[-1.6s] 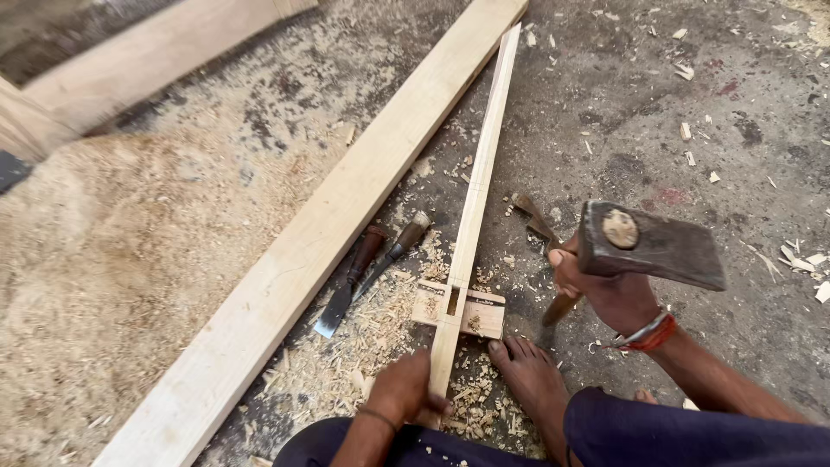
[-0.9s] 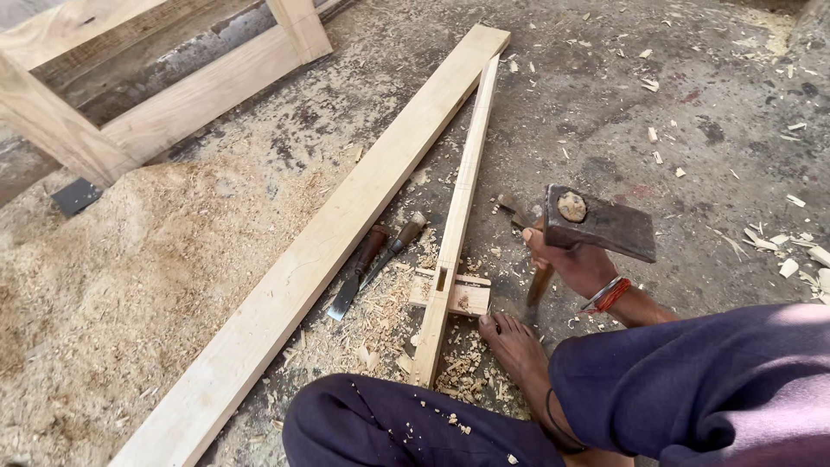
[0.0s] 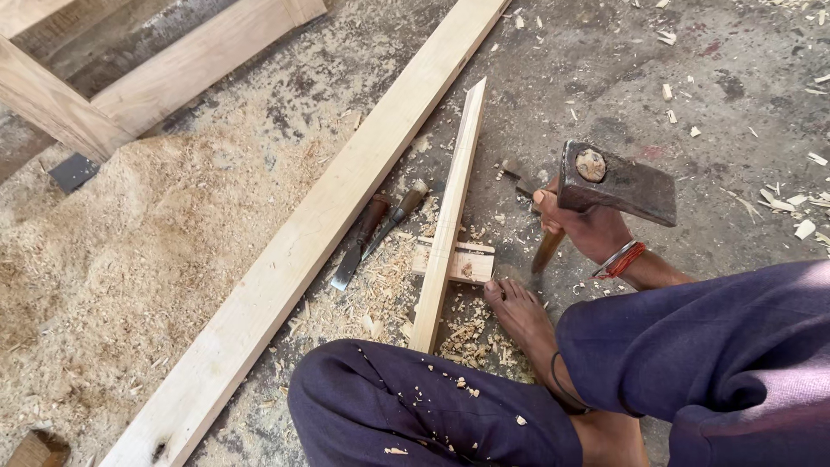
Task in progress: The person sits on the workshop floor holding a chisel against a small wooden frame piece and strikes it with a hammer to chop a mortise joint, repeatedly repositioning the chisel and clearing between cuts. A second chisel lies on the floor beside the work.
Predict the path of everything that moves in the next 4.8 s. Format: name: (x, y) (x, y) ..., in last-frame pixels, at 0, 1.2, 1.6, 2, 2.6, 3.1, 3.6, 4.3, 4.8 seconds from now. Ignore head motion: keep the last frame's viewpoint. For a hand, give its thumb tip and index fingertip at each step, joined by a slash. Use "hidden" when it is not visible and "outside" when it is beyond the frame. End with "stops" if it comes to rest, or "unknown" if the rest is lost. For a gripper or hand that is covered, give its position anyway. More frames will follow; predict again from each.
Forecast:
heavy iron hammer with wooden handle: (597, 195) (614, 201) (634, 206) (630, 214) (619, 214) (685, 247) (763, 284) (648, 217) (653, 213)
narrow wooden frame piece with mitred tip: (449, 227) (452, 234) (457, 241) (458, 226) (458, 213) (453, 232) stops
chisel with pale mushroomed handle end: (396, 218) (396, 218) (396, 218) (396, 218) (396, 218) (396, 218) (425, 216) (403, 179) (417, 185)
left hand: (265, 384)/(263, 373) (286, 406)/(289, 403) (305, 408)/(306, 410) (447, 313)/(416, 287) (446, 302)/(431, 294) (411, 225)/(404, 215) (416, 238)/(418, 216) (438, 194)/(443, 182) (472, 186)/(463, 173)
right hand: (483, 289)/(498, 280) (489, 289)/(509, 281) (491, 301)/(515, 288) (492, 304)/(514, 297) (492, 300)/(501, 304) (502, 326)/(519, 325) (518, 353)/(545, 354) (608, 222)/(610, 236) (616, 208)/(625, 228)

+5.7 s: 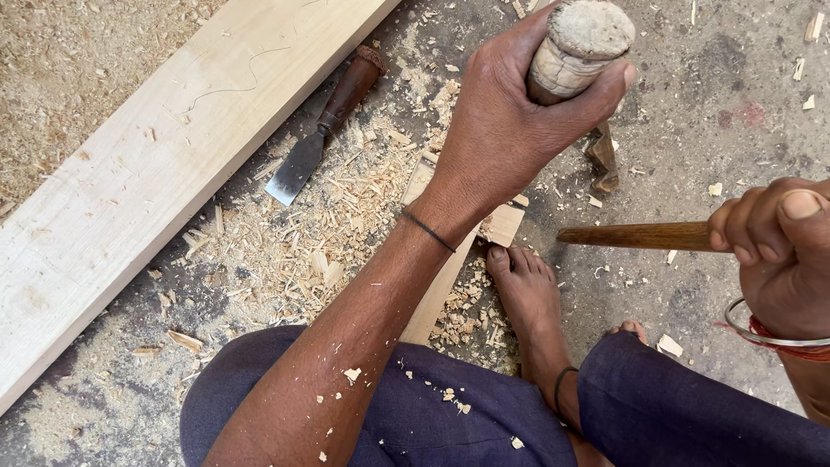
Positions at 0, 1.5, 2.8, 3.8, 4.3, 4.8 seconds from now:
heavy iron hammer with wooden handle: (707, 236) (753, 121) outside (788, 241) (774, 254) (780, 262)
chisel with pale mushroomed handle end: (565, 67) (573, 130) (582, 116) (525, 79) (585, 88) (557, 84)
left hand: (625, 85)/(605, 44) (623, 159)/(615, 100) (632, 142)/(625, 79) (594, 92)/(574, 72) (631, 103)/(583, 57) (618, 93)/(596, 74)
right hand: (789, 198)/(772, 258) (497, 240)/(498, 238) (531, 223)/(521, 227) (492, 256)/(506, 245) stops

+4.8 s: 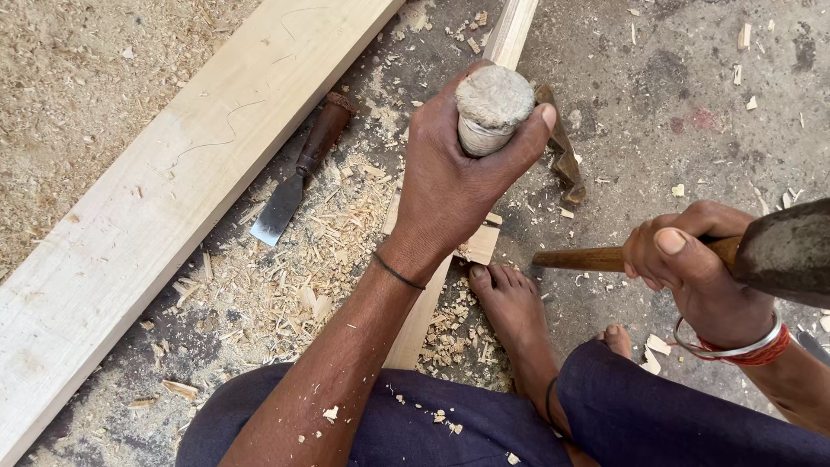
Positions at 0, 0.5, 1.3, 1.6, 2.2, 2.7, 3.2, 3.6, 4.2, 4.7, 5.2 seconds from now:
heavy iron hammer with wooden handle: (747, 254) (748, 255) (689, 179) (776, 252) (729, 236) (724, 276) (704, 281) (709, 271) (732, 257) (651, 191) (713, 147)
chisel with pale mushroomed handle end: (488, 125) (489, 124) (523, 163) (542, 173) (525, 120) (490, 104) (423, 138) (454, 149) (521, 189) (493, 185) (523, 178)
left hand: (552, 122)/(534, 105) (554, 127)/(537, 106) (593, 182)/(580, 131) (592, 190)/(577, 163) (590, 146)/(564, 140) (563, 140)/(544, 141) (507, 119)/(479, 142) (531, 143)/(501, 171) (586, 199)/(560, 194) (576, 189)/(558, 148) (579, 190)/(560, 176)
right hand: (477, 272)/(495, 264) (477, 273)/(496, 265) (487, 278)/(490, 263) (483, 284)/(482, 263) (638, 249)/(642, 260) (505, 257)/(502, 253) (471, 275)/(476, 276) (474, 275)/(480, 270) (479, 286)/(481, 276) (547, 245)/(536, 219) (500, 281)/(496, 252)

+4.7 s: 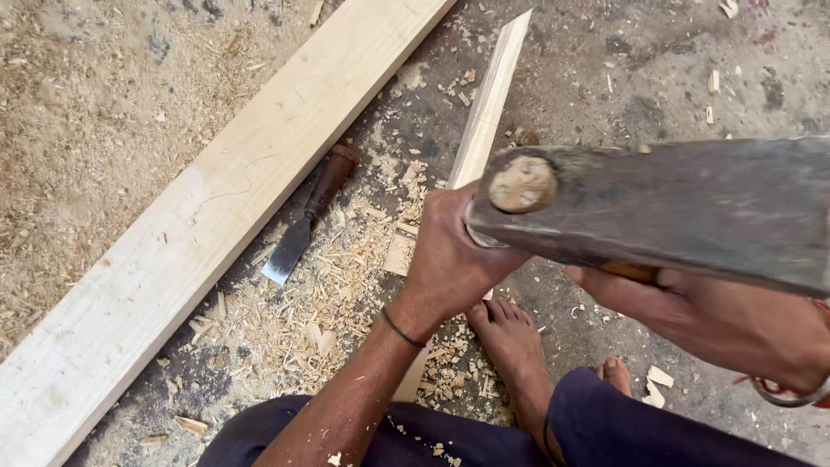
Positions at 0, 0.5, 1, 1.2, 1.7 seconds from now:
heavy iron hammer with wooden handle: (635, 227) (691, 185) (696, 306) (710, 318) (720, 308)
chisel with pale mushroomed handle end: (481, 228) (509, 220) (528, 254) (466, 199) (448, 196)
left hand: (554, 231)/(537, 194) (559, 230)/(543, 218) (579, 257)/(552, 241) (517, 208)/(498, 226) (513, 187)/(492, 208)
right hand: (541, 280)/(531, 255) (500, 315)/(495, 288) (601, 287)/(618, 306) (622, 293)/(637, 320) (633, 283)/(644, 314)

